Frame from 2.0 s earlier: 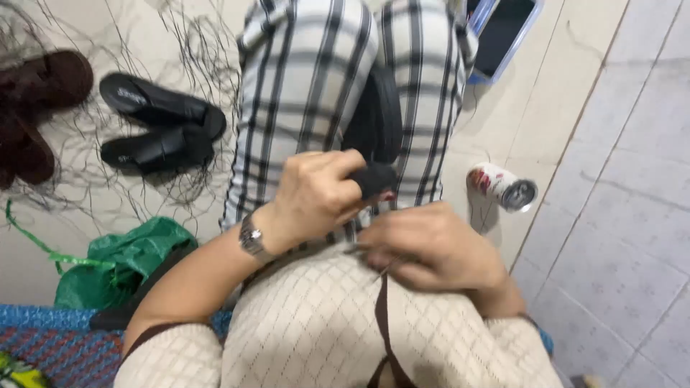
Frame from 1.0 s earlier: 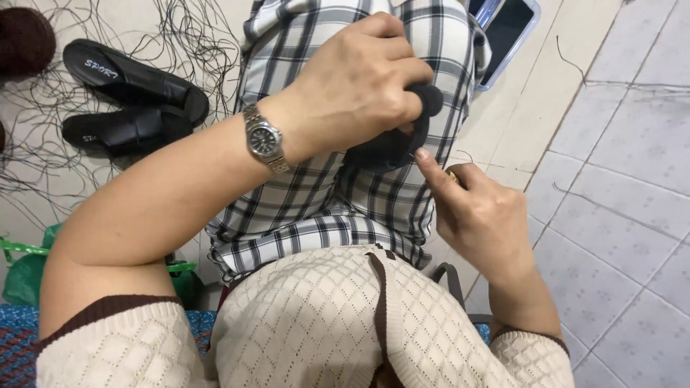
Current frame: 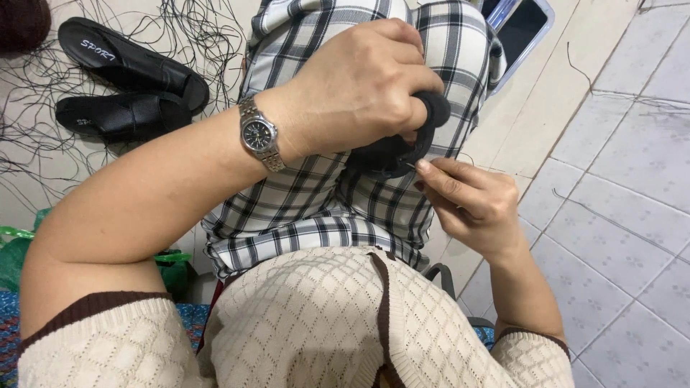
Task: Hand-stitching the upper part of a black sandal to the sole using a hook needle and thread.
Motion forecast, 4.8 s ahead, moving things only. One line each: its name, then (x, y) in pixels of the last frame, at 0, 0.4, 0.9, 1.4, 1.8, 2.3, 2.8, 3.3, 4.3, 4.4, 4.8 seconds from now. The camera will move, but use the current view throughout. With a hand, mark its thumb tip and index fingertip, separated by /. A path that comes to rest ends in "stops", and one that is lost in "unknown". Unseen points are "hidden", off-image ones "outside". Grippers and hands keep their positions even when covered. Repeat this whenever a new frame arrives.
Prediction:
black sandal: (397, 149) (409, 136) (409, 136) (414, 134) (417, 135) (412, 134) (412, 134) (412, 134) (452, 151) (447, 152) (435, 146)
hook needle with wooden handle: (431, 176) (436, 187) (426, 182) (465, 212) (480, 209) (477, 222) (443, 201) (452, 195) (556, 169) (566, 176) (560, 175)
black stitching thread: hidden hidden (387, 176) (423, 187) (429, 195) hidden hidden hidden hidden hidden hidden
left hand: (428, 108)/(401, 117) (404, 195)/(361, 169) (369, 200)/(375, 183) (391, 183)/(392, 126) (398, 180)/(389, 137) (296, 166)/(289, 149) (369, 182)/(361, 181) (386, 180)/(365, 184) (363, 179)/(350, 167) (355, 180)/(345, 152) (398, 211)/(394, 188)
right hand: (423, 182)/(420, 168) (424, 200)/(428, 178) (427, 187)/(425, 177) (436, 209)/(435, 197) (454, 214)/(452, 216) (474, 192)/(483, 200) (409, 183)/(442, 152) (419, 168)/(436, 139) (510, 152)/(521, 116) (519, 158)/(530, 123) (516, 156)/(532, 120)

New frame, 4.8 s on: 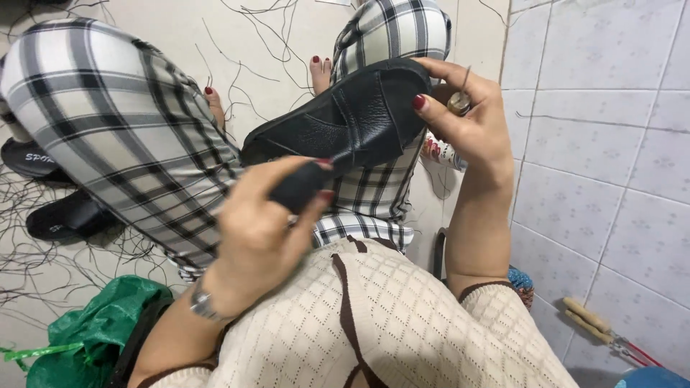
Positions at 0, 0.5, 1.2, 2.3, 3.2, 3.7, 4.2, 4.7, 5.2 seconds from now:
black sandal: (340, 121) (321, 105) (297, 107) (299, 119) (299, 119) (303, 119) (304, 121) (312, 123) (312, 127)
hook needle with wooden handle: (459, 101) (403, 155) (347, 114) (390, 98) (366, 171) (330, 97) (369, 136) (382, 129) (369, 132)
black stitching thread: hidden hidden hidden (220, 182) (312, 161) (249, 184) hidden hidden hidden
left hand: (328, 190)/(314, 171) (331, 172)/(321, 161) (314, 168)/(305, 150) (144, 258)/(163, 177) (285, 162)/(278, 133) (291, 190)/(275, 132) outside (324, 99)/(294, 92) (333, 82)/(304, 97)
right hand: (415, 100)/(416, 64) (368, 167)/(359, 134) (332, 97)/(329, 49) (355, 111)/(347, 60) (350, 173)/(347, 171) (302, 108)/(300, 32) (379, 147)/(353, 121) (381, 133)/(341, 118) (372, 132)/(344, 122)

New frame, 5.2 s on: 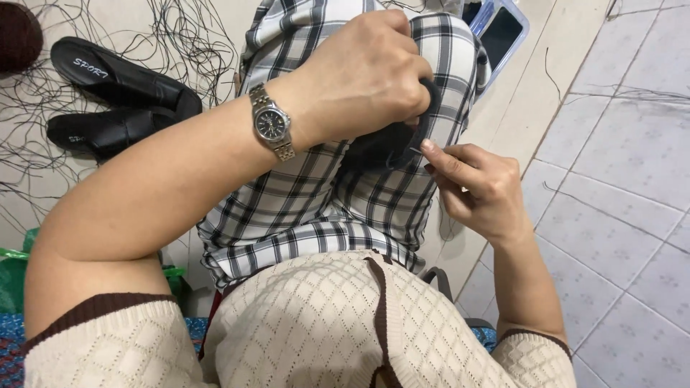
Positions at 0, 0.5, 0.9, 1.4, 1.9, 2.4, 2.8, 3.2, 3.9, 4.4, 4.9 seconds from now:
black sandal: (390, 140) (389, 142) (391, 147) (411, 136) (390, 122) (392, 130) (392, 130) (398, 136) (405, 132) (398, 134) (398, 134)
hook needle with wooden handle: (442, 164) (448, 165) (448, 166) (464, 176) (442, 128) (425, 173) (418, 181) (472, 226) (481, 195) (405, 197) (456, 195)
black stitching thread: hidden hidden hidden hidden hidden hidden (383, 170) (423, 190) (420, 186) (375, 192) hidden
left hand: (429, 106)/(397, 110) (420, 108)/(401, 113) (414, 86)/(389, 115) (423, 112)/(397, 119) (358, 203)/(332, 215) (365, 176)/(350, 186) (370, 180)/(370, 164) (372, 175)/(378, 152) (392, 172)/(388, 144) (342, 201)/(328, 193) (363, 175)/(345, 176)
right hand: (441, 164)/(426, 147) (437, 170)/(423, 147) (440, 169)/(426, 152) (440, 186)/(436, 147) (419, 121)/(423, 63) (437, 179)/(431, 168) (419, 184)/(418, 174) (459, 231)/(456, 212) (444, 205)/(447, 205) (425, 198)/(422, 195) (436, 182)/(456, 158)

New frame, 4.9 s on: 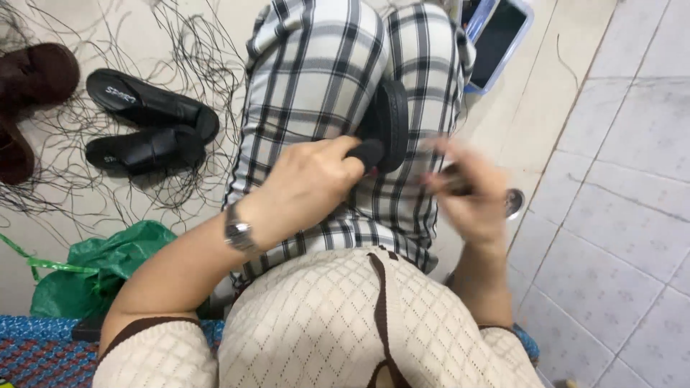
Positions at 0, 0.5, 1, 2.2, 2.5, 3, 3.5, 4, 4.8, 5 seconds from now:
black sandal: (386, 123) (386, 123) (386, 123) (384, 142) (387, 142) (385, 127) (385, 127) (385, 127) (397, 128) (401, 130)
hook needle with wooden handle: (455, 181) (446, 193) (442, 169) (436, 165) (430, 164) (424, 177) (415, 178) (415, 175) (460, 197) (479, 189)
black stitching thread: hidden hidden hidden hidden hidden hidden hidden (379, 167) (410, 179) (421, 189)
left hand: (361, 167)/(344, 168) (383, 158)/(357, 162) (126, 68)/(77, 71) (398, 97)/(376, 116) (397, 95)/(374, 117) (372, 185)/(345, 192) (373, 187)/(348, 197) (370, 193)/(377, 185) (387, 167)/(385, 142) (396, 170)/(388, 151)
right hand: (434, 170)/(451, 144) (404, 184)/(399, 181) (434, 172)/(413, 152) (425, 165)/(414, 151) (424, 169)/(412, 150) (421, 193)/(415, 172) (424, 179)/(419, 171) (421, 181)/(416, 173) (428, 206)/(432, 202) (456, 209)/(457, 208)

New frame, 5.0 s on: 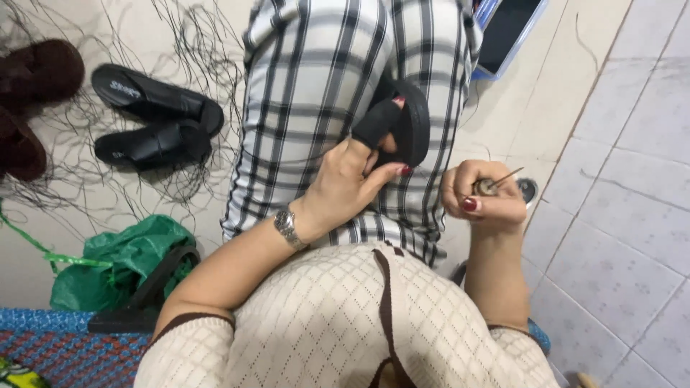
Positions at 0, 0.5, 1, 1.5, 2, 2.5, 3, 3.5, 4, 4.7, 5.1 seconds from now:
black sandal: (405, 125) (391, 122) (391, 122) (391, 122) (391, 122) (391, 122) (400, 140) (405, 143) (405, 145) (395, 132) (395, 132)
hook needle with wooden handle: (488, 185) (472, 208) (440, 179) (424, 228) (477, 182) (447, 173) (462, 177) (442, 163) (439, 167) (432, 182) (423, 175)
black stitching thread: (427, 185) (386, 171) hidden hidden hidden hidden hidden hidden hidden hidden (392, 168)
left hand: (401, 166)/(392, 147) (295, 171)/(293, 159) (374, 163)/(358, 163) (394, 178)/(355, 181) (264, 134)/(231, 77) (150, 55)/(117, 90) (398, 109)/(367, 131) (389, 99)/(375, 126) (392, 102)/(375, 128) (372, 199)/(353, 200) (380, 177)/(382, 164)
right hand: (464, 206)/(465, 205) (473, 181)/(471, 184) (404, 174)/(412, 154) (400, 223)/(388, 222) (463, 183)/(455, 153) (446, 170)/(419, 156) (469, 180)/(424, 151) (456, 170)/(429, 153) (443, 167)/(427, 154) (429, 188)/(432, 176) (428, 179)/(425, 170)

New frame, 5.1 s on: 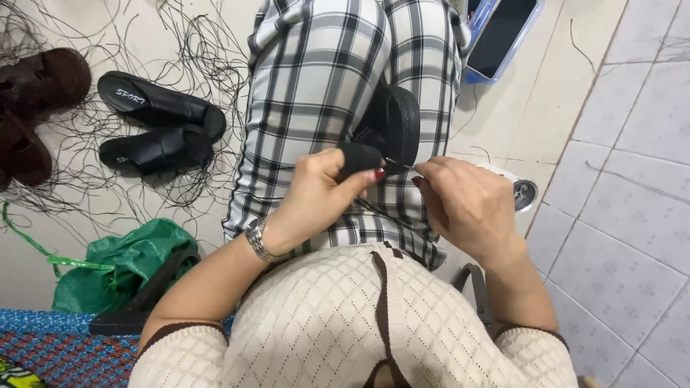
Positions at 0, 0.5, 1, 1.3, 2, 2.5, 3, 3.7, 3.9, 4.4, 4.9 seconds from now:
black sandal: (389, 127) (399, 125) (399, 126) (391, 123) (391, 123) (391, 123) (391, 123) (396, 146) (396, 145) (399, 144) (397, 134)
hook needle with wooden handle: (418, 172) (453, 194) (492, 178) (401, 203) (445, 179) (446, 175) (448, 170) (440, 167) (438, 167) (436, 176) (425, 179)
black stitching thread: (388, 166) (411, 176) (429, 181) (372, 181) (402, 164) hidden hidden hidden hidden hidden (391, 184)
left hand: (376, 174)/(378, 162) (383, 165)/(387, 134) (391, 168)/(385, 156) (362, 193)/(352, 190) (390, 153)/(359, 164) (353, 154)/(315, 171) (352, 126)/(363, 103) (395, 111)/(366, 127) (393, 117)/(366, 127) (411, 143)/(392, 125) (374, 213)/(388, 200)
right hand: (424, 176)/(421, 167) (415, 194)/(419, 190) (467, 179)/(465, 168) (414, 181)/(414, 167) (410, 167)/(414, 169) (435, 269)/(390, 267) (448, 172)/(416, 153) (443, 167)/(426, 151) (438, 168)/(424, 154) (423, 176)/(423, 154) (434, 185)/(427, 173)

